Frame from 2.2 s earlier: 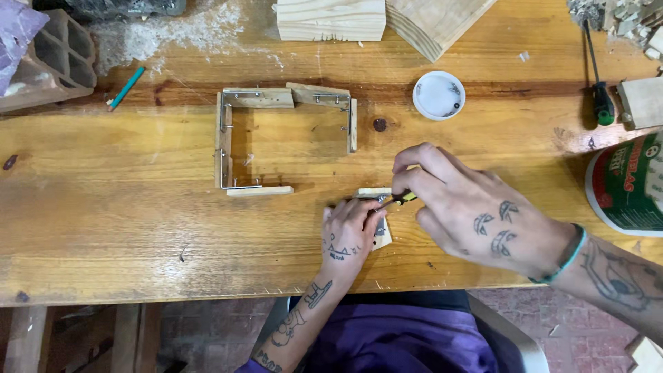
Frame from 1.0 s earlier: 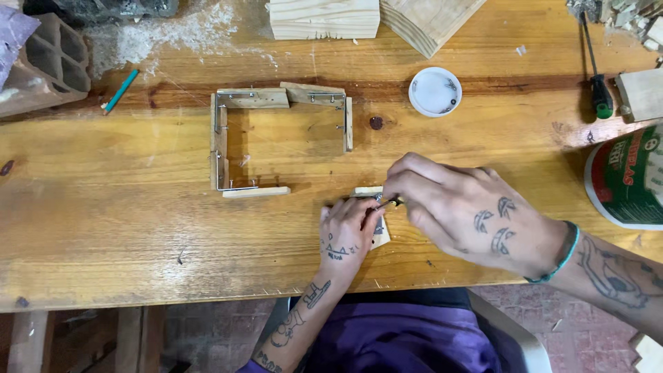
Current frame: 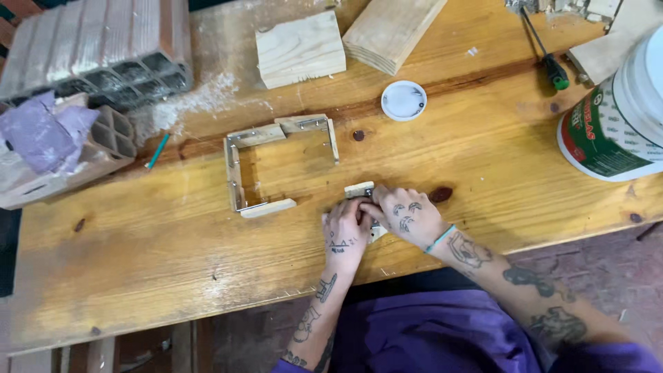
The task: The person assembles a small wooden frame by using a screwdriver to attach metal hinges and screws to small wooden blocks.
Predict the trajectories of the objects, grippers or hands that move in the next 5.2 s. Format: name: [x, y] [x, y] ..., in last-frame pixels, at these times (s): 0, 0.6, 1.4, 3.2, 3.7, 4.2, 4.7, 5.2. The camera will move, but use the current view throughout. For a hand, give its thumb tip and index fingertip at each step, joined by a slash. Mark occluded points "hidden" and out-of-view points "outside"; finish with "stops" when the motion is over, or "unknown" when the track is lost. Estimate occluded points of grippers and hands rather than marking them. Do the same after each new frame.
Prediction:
black and yellow screwdriver: hidden hidden [419, 227] [568, 244] [522, 240] [483, 237] [449, 234] [418, 270]
small wooden block with metal angle bracket: [359, 190] [361, 190] [362, 190] [329, 214] [340, 202] [340, 212] [335, 203] [337, 203]
left hand: [367, 210]/[366, 202] [377, 217]/[368, 202] [377, 222]/[367, 209] [324, 209]/[324, 202] [333, 203]/[331, 189] [330, 207]/[336, 198] [333, 207]/[326, 194] [338, 208]/[336, 195]
right hand: [368, 209]/[383, 206] [402, 190]/[403, 188] [403, 231]/[405, 221] [531, 221]/[553, 234] unknown

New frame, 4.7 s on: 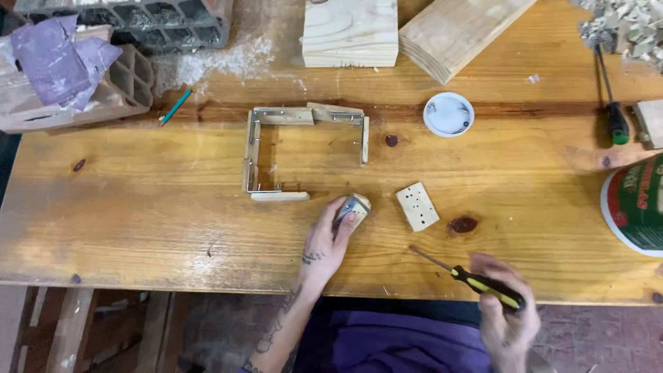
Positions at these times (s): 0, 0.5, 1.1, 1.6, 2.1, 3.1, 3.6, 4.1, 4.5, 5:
black and yellow screwdriver: [474, 280] [425, 301] [403, 276] [404, 277] [410, 275] [414, 270] [462, 262] [455, 276] [445, 262] [443, 259]
small wooden block with metal angle bracket: [354, 211] [358, 213] [361, 214] [363, 213] [367, 216] [364, 215] [395, 250] [399, 255] stops
left hand: [351, 216]/[347, 199] [357, 219]/[359, 204] [361, 219]/[362, 206] [361, 221]/[363, 208] [361, 224]/[362, 214] [361, 224]/[357, 214] [381, 240]/[373, 240] [393, 250]/[391, 241] stops
right hand: [488, 298]/[491, 273] [437, 322]/[433, 304] [412, 285]/[390, 280] [417, 284]/[393, 284] [414, 291]/[413, 273] [417, 288]/[420, 269] [466, 275]/[476, 258] [462, 285]/[469, 270] [452, 270]/[459, 257] [449, 266]/[459, 253]

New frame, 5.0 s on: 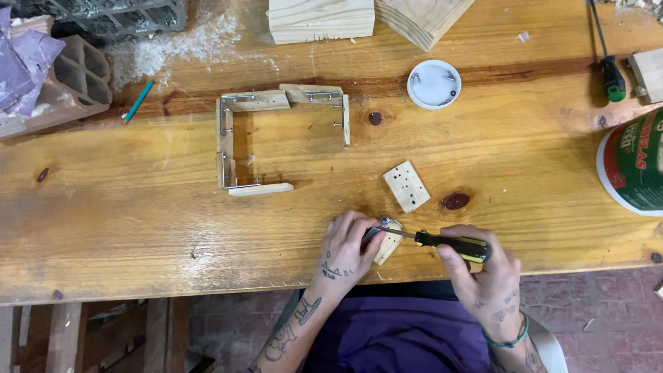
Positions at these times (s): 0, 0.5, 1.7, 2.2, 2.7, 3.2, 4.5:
black and yellow screwdriver: [435, 240] [424, 244] [408, 225] [410, 225] [415, 218] [430, 226] [397, 211]
small wooden block with metal angle bracket: [387, 240] [386, 241] [385, 242] [389, 242] [389, 240] [389, 244] [368, 217]
left hand: [384, 233]/[377, 224] [380, 232]/[376, 225] [381, 231]/[374, 226] [382, 230]/[374, 226] [380, 229]/[375, 223] [384, 234]/[371, 214] [380, 227]/[355, 207]
right hand: [442, 247]/[452, 233] [423, 259]/[438, 230] [442, 232]/[421, 210] [421, 232]/[425, 215] [433, 222]/[445, 192] [452, 240]/[460, 220] [412, 217]/[419, 203]

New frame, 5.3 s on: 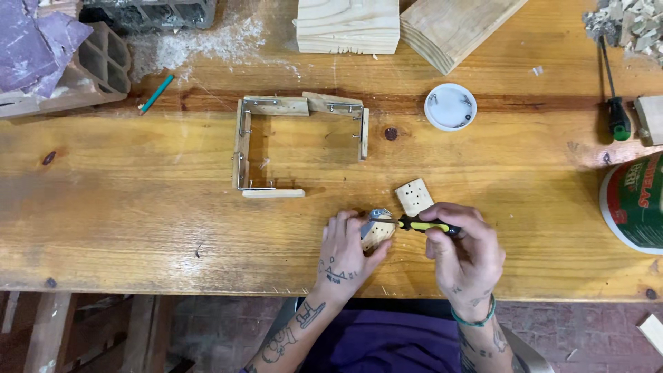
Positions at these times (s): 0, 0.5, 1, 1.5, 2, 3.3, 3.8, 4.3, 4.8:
black and yellow screwdriver: [416, 224] [419, 224] [417, 211] [411, 213] [412, 207] [402, 218] [391, 217] [380, 216] [378, 220]
left hand: [388, 241]/[365, 222] [389, 241]/[365, 222] [391, 241]/[368, 223] [386, 233]/[366, 224] [377, 222]/[367, 227] stops
right hand: [437, 230]/[446, 220] [442, 229]/[454, 217] [429, 205]/[445, 189] [422, 209]/[418, 191] [435, 202]/[417, 189] [436, 209]/[417, 212] [433, 227]/[402, 235] [395, 209]/[384, 201] [400, 206]/[376, 206]

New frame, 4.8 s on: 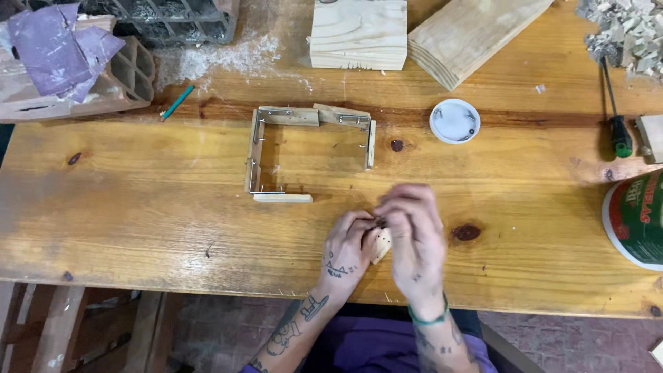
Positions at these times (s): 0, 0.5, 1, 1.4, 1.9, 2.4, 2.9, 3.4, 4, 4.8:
black and yellow screwdriver: [382, 222] [382, 218] [382, 214] [375, 209] [380, 212] [385, 214] [390, 217] [390, 220] [412, 216] hidden
small wooden block with metal angle bracket: [380, 242] [379, 245] [381, 242] [374, 245] [371, 240] [369, 235] [381, 242] [380, 245] [382, 242] [375, 248]
right hand: [403, 209]/[380, 208] [382, 193]/[369, 215] [389, 182]/[382, 197] [394, 197]/[368, 192] [390, 226]/[375, 240] [404, 206]/[371, 211] [417, 204]/[386, 198] [414, 206]/[385, 207] [449, 199]/[419, 206] [396, 218]/[376, 226]

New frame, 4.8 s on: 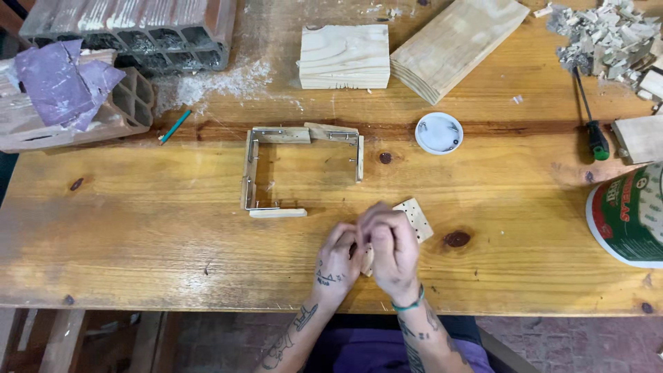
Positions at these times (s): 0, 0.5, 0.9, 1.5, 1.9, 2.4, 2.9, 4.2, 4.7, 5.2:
black and yellow screwdriver: hidden hidden [400, 242] [436, 272] [434, 267] [436, 256] [441, 257] [427, 186] [447, 291] [439, 294]
small wooden block with metal angle bracket: [368, 258] [369, 265] [372, 258] [369, 262] [370, 263] [371, 266] [378, 263] [377, 245] [374, 236] [378, 231]
left hand: [367, 243]/[362, 243] [366, 238]/[360, 239] [366, 244]/[366, 239] [358, 251]/[358, 238] [360, 258]/[361, 242] [367, 255]/[358, 253] [369, 253]/[361, 253] [381, 272]/[365, 251] [373, 266]/[363, 239] [373, 265]/[362, 245]
right hand: [380, 225]/[363, 234] [380, 237]/[374, 244] [423, 228]/[404, 236] [360, 256]/[364, 235] [381, 246]/[377, 247] [384, 243]/[381, 252] [384, 245]/[377, 240] [407, 190]/[404, 179] [377, 280]/[368, 248] [376, 284]/[365, 255]

